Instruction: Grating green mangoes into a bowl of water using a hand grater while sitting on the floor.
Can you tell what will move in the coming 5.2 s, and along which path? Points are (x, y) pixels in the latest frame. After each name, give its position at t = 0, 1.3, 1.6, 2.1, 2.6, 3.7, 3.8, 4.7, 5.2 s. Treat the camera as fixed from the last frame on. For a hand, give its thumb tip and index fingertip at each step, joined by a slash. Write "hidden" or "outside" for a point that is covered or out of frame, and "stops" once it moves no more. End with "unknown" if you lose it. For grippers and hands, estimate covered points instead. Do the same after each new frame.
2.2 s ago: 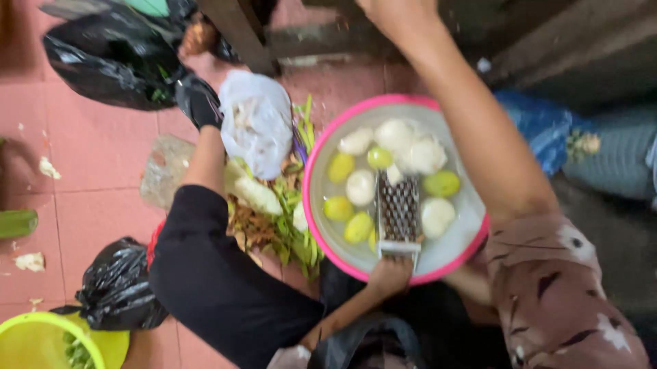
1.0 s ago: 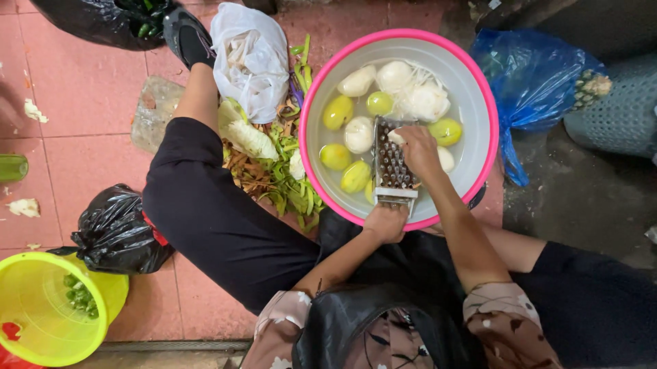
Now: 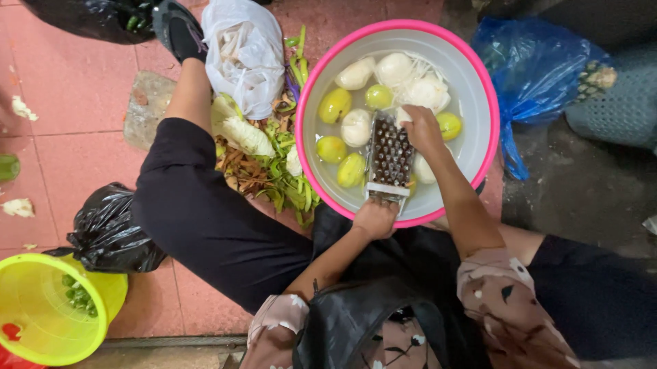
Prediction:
small white vegetable chunk: (402, 117) (386, 174) (390, 117) (391, 133) (383, 158) (375, 172) (372, 152) hidden hidden
right hand: (401, 124)/(403, 106) (394, 164)/(391, 173) (389, 122)/(390, 116) (392, 125)/(395, 133) (380, 155)/(382, 152) (382, 172)/(379, 174) (375, 147)/(376, 152) (395, 163)/(385, 159) (400, 158)/(387, 157)

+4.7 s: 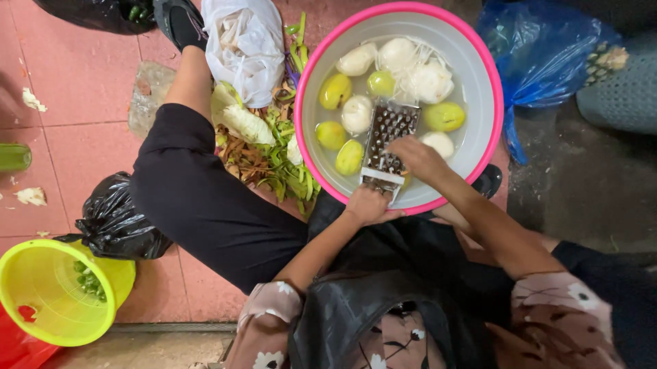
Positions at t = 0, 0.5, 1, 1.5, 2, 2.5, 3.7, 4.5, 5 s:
right hand: (398, 150)/(387, 145) (402, 144)/(389, 144) (388, 169)/(388, 176) (403, 128)/(393, 127) (380, 165)/(374, 165) (383, 149)/(378, 151) (384, 166)/(374, 167) (392, 156)/(383, 156) (384, 160)/(380, 161)

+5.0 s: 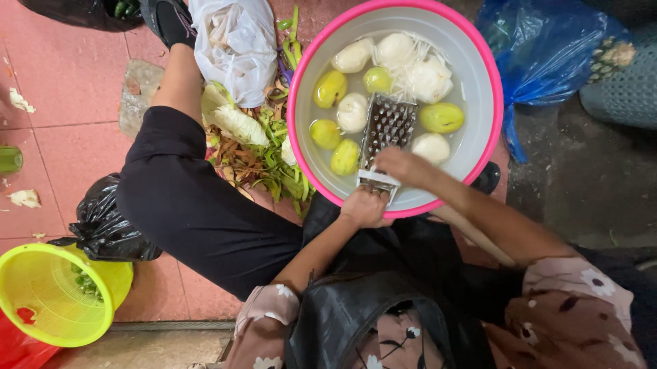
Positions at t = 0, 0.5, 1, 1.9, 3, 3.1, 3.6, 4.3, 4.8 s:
large peeled white round vegetable: (430, 150) (430, 150) (430, 150) (430, 150) (419, 162) (418, 165) (423, 146) (390, 97) (413, 105)
right hand: (381, 165)/(376, 165) (389, 156)/(385, 155) (396, 149)/(393, 150) (388, 153)/(383, 154) (409, 170)/(423, 144) (409, 169)/(420, 140) (467, 121)/(438, 118) (386, 113)/(395, 79) (410, 123)/(423, 85)

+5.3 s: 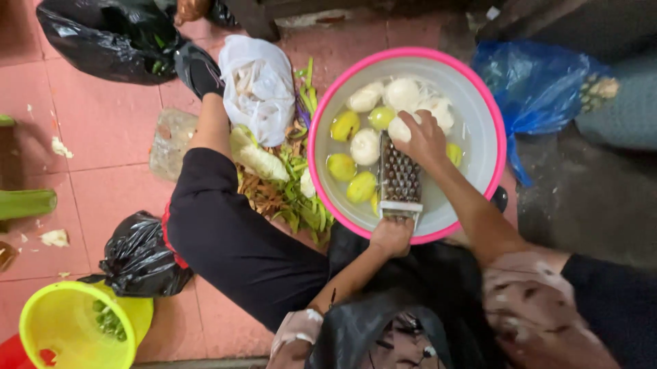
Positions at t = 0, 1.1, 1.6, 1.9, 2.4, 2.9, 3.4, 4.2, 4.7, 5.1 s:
large peeled white round vegetable: (407, 127) (403, 130) (408, 124) (407, 188) (404, 196) (405, 199) (403, 197) (407, 135) (405, 156) (404, 204)
right hand: (395, 144)/(401, 112) (391, 145)/(394, 121) (396, 136)/(401, 111) (391, 200)/(395, 178) (386, 213)/(394, 186) (388, 213)/(392, 190) (391, 211)/(393, 186) (389, 140)/(399, 124) (388, 165)/(398, 146) (389, 213)/(394, 196)

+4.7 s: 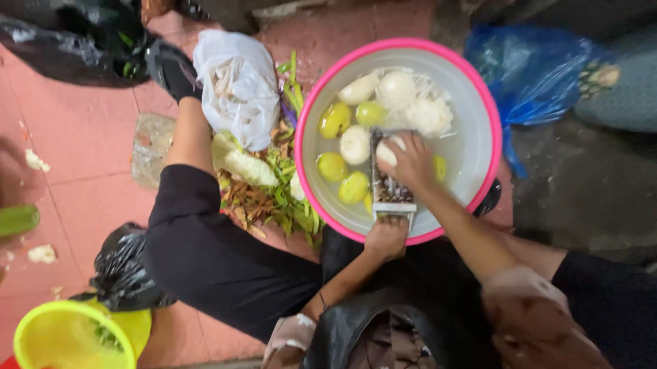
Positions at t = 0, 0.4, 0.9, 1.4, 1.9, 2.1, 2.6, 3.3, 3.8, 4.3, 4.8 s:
large peeled white round vegetable: (393, 152) (393, 202) (399, 200) (393, 180) (391, 142) (394, 204) (392, 202) (393, 201) (394, 197) (392, 166) (399, 130)
right hand: (376, 161)/(385, 141) (379, 212)/(383, 194) (388, 210)/(392, 184) (381, 190)/(386, 167) (381, 151)/(386, 130) (383, 214)/(386, 195) (382, 212)/(389, 187) (386, 205)/(393, 184) (382, 206)/(394, 185) (378, 174)/(391, 153) (387, 137)/(400, 118)

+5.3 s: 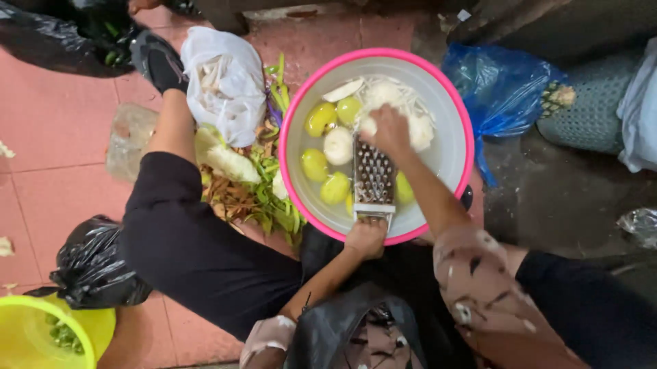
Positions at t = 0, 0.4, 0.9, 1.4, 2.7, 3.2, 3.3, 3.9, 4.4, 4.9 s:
large peeled white round vegetable: (372, 126) (367, 186) (398, 125) (406, 157) (375, 187) (376, 180) (376, 144) (369, 140) stops
right hand: (360, 134)/(372, 116) (355, 193)/(363, 174) (422, 106)/(406, 103) (404, 159)/(421, 141) (363, 197)/(369, 176) (364, 189)/(375, 169) (365, 153)/(374, 133) (355, 148)/(365, 128) (354, 152)/(361, 130) (353, 147)/(365, 127)

